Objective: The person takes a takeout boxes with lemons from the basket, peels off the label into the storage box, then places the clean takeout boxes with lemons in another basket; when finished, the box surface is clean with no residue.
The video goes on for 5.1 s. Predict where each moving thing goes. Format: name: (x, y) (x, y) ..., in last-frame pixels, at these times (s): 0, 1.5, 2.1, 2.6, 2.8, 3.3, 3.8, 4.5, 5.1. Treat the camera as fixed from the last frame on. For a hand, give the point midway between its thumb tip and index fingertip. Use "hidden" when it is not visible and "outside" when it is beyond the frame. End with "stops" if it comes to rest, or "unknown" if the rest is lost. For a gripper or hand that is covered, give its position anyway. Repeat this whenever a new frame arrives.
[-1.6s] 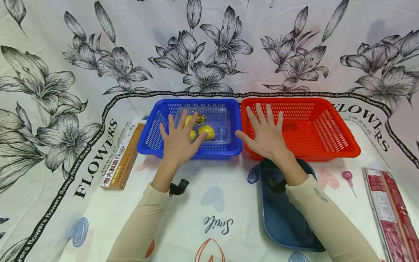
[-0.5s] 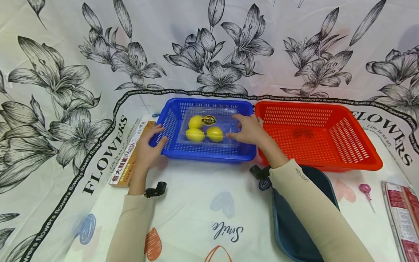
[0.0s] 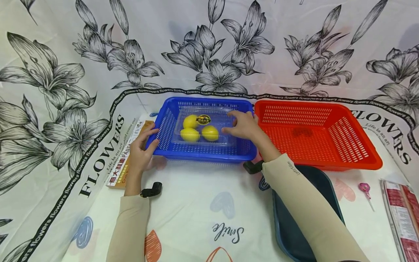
clear plastic takeout box with lemons: (204, 126) (203, 126) (196, 127) (195, 128) (195, 127) (197, 128) (205, 124) (215, 116) (236, 127)
round black and gold sticker label: (204, 119) (202, 120) (194, 121) (194, 121) (193, 121) (195, 121) (202, 118) (212, 109) (234, 121)
right hand: (220, 122) (217, 118) (213, 117) (211, 120) (211, 118) (213, 116) (220, 111) (238, 106) (264, 119)

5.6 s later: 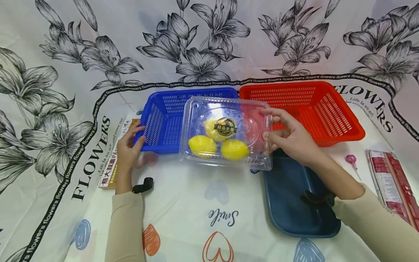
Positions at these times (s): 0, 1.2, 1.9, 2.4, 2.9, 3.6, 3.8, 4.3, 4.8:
clear plastic takeout box with lemons: (227, 133) (217, 184) stops
round black and gold sticker label: (225, 127) (212, 182) (212, 175) stops
left hand: (139, 132) (139, 131) (138, 132) (139, 132) (139, 131) (163, 131) (181, 143) (197, 169) (195, 171)
right hand: (259, 123) (241, 173) (238, 171) (238, 168) (244, 165) (239, 153) (235, 153) (226, 154) (220, 162)

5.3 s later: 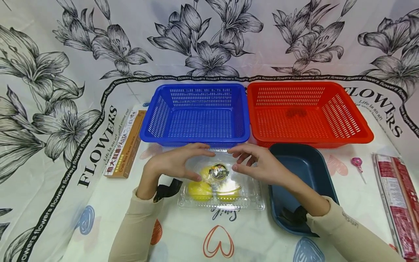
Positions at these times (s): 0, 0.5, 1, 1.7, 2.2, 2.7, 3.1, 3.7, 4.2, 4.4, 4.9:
round black and gold sticker label: (219, 172) (219, 172) (217, 172) (218, 172) (233, 167) (273, 157) (284, 161) (281, 169) (284, 166) stops
right hand: (226, 162) (215, 169) (213, 172) (214, 168) (231, 163) (274, 152) (285, 156) (280, 164) stops

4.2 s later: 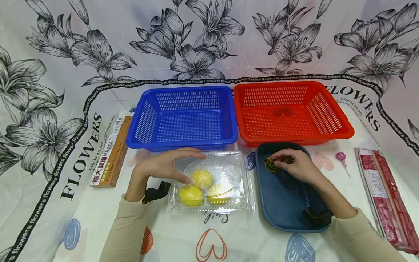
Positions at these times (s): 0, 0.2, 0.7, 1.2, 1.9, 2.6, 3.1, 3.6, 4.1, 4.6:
clear plastic takeout box with lemons: hidden hidden hidden (211, 182) (211, 183) (211, 183) (211, 183) (211, 183) (206, 189) (199, 180)
right hand: (269, 162) (270, 163) (270, 161) (273, 159) (320, 119) (325, 120) (331, 121) (333, 121) stops

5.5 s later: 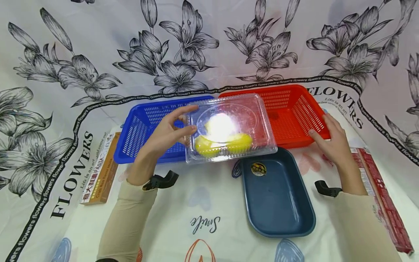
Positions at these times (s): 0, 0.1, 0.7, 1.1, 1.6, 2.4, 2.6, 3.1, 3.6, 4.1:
clear plastic takeout box with lemons: (229, 127) (236, 124) (260, 112) (269, 109) (274, 110) (273, 112) (274, 111) (275, 112) (276, 114) (274, 116)
left hand: (192, 118) (199, 114) (228, 100) (240, 95) (248, 97) (250, 102) stops

